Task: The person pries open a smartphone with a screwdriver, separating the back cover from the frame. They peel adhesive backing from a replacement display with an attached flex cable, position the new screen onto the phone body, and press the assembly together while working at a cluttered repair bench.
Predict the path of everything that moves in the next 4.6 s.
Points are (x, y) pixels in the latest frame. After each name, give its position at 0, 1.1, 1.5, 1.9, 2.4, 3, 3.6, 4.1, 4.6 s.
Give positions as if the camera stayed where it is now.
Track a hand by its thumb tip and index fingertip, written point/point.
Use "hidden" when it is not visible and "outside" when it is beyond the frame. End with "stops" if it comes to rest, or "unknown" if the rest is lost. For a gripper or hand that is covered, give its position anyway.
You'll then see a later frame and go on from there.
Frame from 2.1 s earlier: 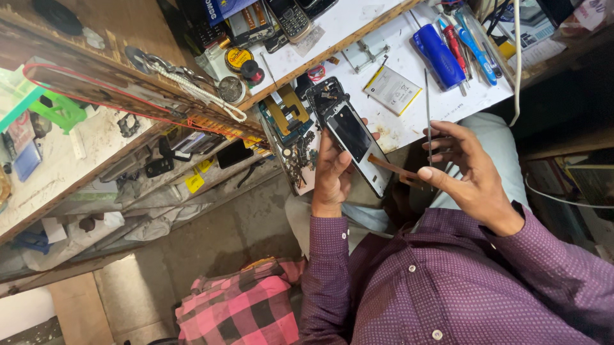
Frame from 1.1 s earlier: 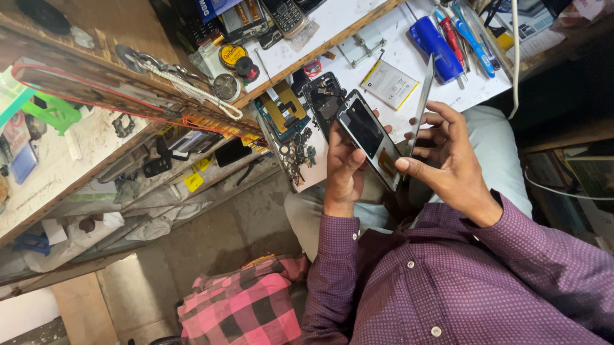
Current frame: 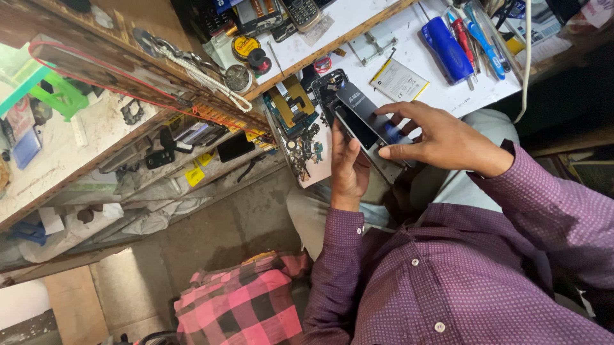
smartphone body frame: (369, 144) (376, 155) (380, 155) (381, 160) (382, 158) (345, 159) (333, 157) (331, 152) (340, 143)
black JK REAL replacement display: (374, 123) (377, 140) (381, 141) (385, 146) (383, 144) (346, 145) (335, 141) (331, 138) (341, 128)
metal tweezers: hidden hidden hidden hidden hidden hidden hidden (511, 21) (461, 234)
left hand: (354, 142)/(344, 109) (363, 145)/(339, 108) (366, 142)/(344, 111) (368, 145)/(346, 113) (366, 148)/(349, 119) (318, 149)/(305, 123) (309, 153)/(285, 129) (307, 150)/(280, 128) (324, 143)/(286, 124)
right hand: (385, 157)/(378, 111) (389, 167)/(388, 131) (389, 167)/(390, 133) (387, 165)/(392, 137) (387, 165)/(391, 141) (490, 64)/(498, 58) (469, 65)/(484, 68) (554, 25)/(554, 28) (491, 200)/(484, 200)

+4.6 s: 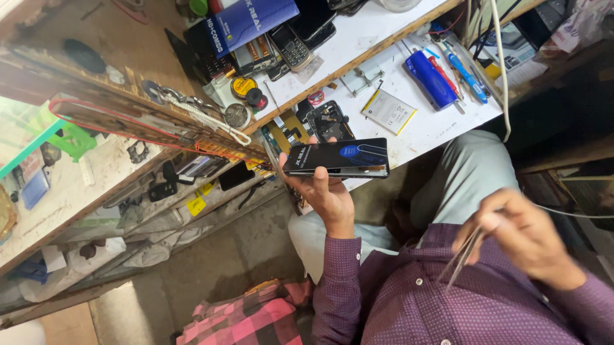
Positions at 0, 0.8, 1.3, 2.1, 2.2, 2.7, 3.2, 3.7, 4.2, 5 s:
smartphone body frame: (337, 170) (340, 175) (346, 176) (354, 178) (353, 178) (356, 177) (355, 174) (360, 176) (369, 175) (379, 168)
black JK REAL replacement display: (337, 155) (338, 157) (343, 160) (351, 161) (351, 161) (354, 161) (354, 159) (360, 160) (373, 159) (394, 145)
metal tweezers: (462, 254) (458, 204) (432, 194) (448, 174) (448, 175) (442, 179) (456, 185) (446, 187) (443, 169) (438, 143)
left hand: (321, 170)/(283, 153) (334, 178)/(279, 170) (344, 181)/(286, 173) (356, 182)/(296, 176) (357, 181)/(297, 176) (359, 182)/(300, 176) (353, 176)/(297, 170) (359, 177)/(301, 167) (361, 171)/(313, 139) (379, 173)/(316, 129)
right hand: (488, 218)/(481, 218) (434, 196)/(437, 185) (419, 190)/(418, 180) (426, 171)/(436, 165) (427, 171)/(436, 164) (420, 173)/(430, 165) (433, 181)/(443, 167) (428, 184)/(433, 176) (457, 138)/(456, 129) (411, 178)/(397, 130)

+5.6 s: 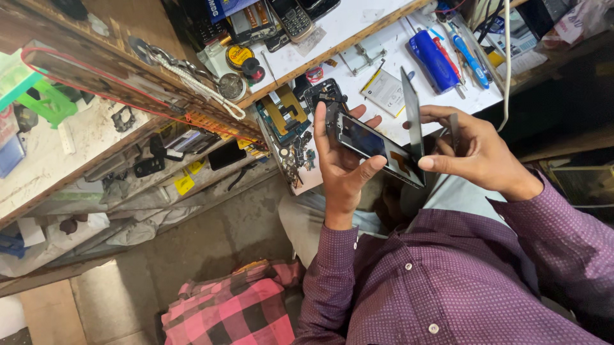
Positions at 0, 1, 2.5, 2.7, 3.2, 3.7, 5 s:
smartphone body frame: (377, 149) (365, 151) (384, 165) hidden hidden hidden hidden
black JK REAL replacement display: (413, 117) (442, 132) (386, 155) (387, 156) (384, 154) (375, 150) (350, 164)
left hand: (384, 161)/(323, 104) (369, 190)/(320, 109) (387, 192)/(354, 110) (389, 193)/(357, 110) (379, 183)/(340, 112) (357, 164)/(334, 115) (310, 158)/(313, 129)
right hand: (424, 166)/(418, 117) (435, 175)/(437, 122) (405, 189)/(393, 142) (406, 191)/(390, 143) (398, 203)/(385, 142) (392, 201)/(383, 141) (413, 159)/(415, 133)

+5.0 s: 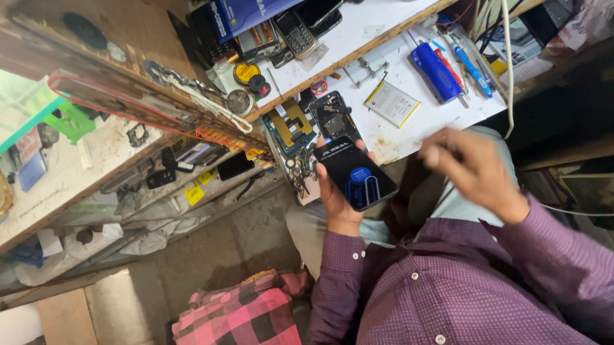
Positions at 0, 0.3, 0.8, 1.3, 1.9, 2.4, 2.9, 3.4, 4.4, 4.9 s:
smartphone body frame: hidden hidden hidden hidden hidden (389, 142) (402, 148) (399, 155) (402, 170) (399, 169)
black JK REAL replacement display: (356, 173) (361, 177) (345, 162) (360, 163) (371, 153) (392, 140) hidden hidden hidden hidden
left hand: (316, 168)/(319, 139) (323, 169)/(329, 130) (305, 158)/(325, 119) (326, 162)/(345, 111) (354, 161)/(351, 110) (386, 148)/(373, 116) (377, 136)/(374, 123) (375, 142)/(366, 118) (390, 153)/(374, 131) (385, 152)/(369, 131)
right hand: (418, 168)/(419, 142) (415, 91)/(405, 70) (390, 158)/(381, 134) (391, 180)/(384, 149) (387, 187)/(379, 156) (403, 169)/(400, 142) (418, 159)/(410, 142) (414, 162)/(405, 149) (410, 155)/(409, 133) (412, 162)/(408, 155)

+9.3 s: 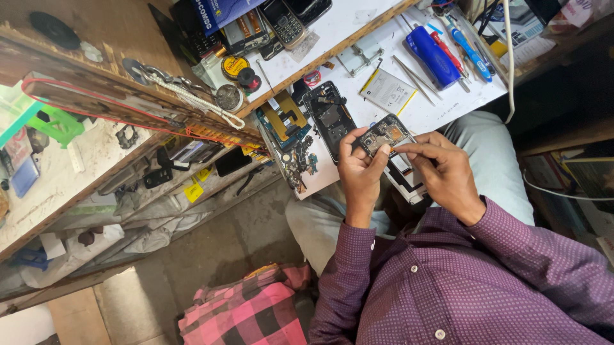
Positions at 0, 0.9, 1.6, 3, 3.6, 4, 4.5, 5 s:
smartphone body frame: (397, 158) (393, 159) (400, 165) stops
left hand: (386, 148)/(365, 129) (357, 144)/(394, 124) (365, 147)/(392, 123) (368, 146)/(392, 122) (374, 146)/(397, 125) (365, 145)/(406, 132) (392, 156)/(393, 147) (391, 159)/(393, 149)
right hand: (414, 158)/(400, 148) (403, 150)/(410, 127) (407, 158)/(397, 145) (418, 161)/(394, 149) (424, 172)/(397, 152) (431, 144)/(430, 120) (412, 175)/(412, 138) (411, 176)/(408, 141)

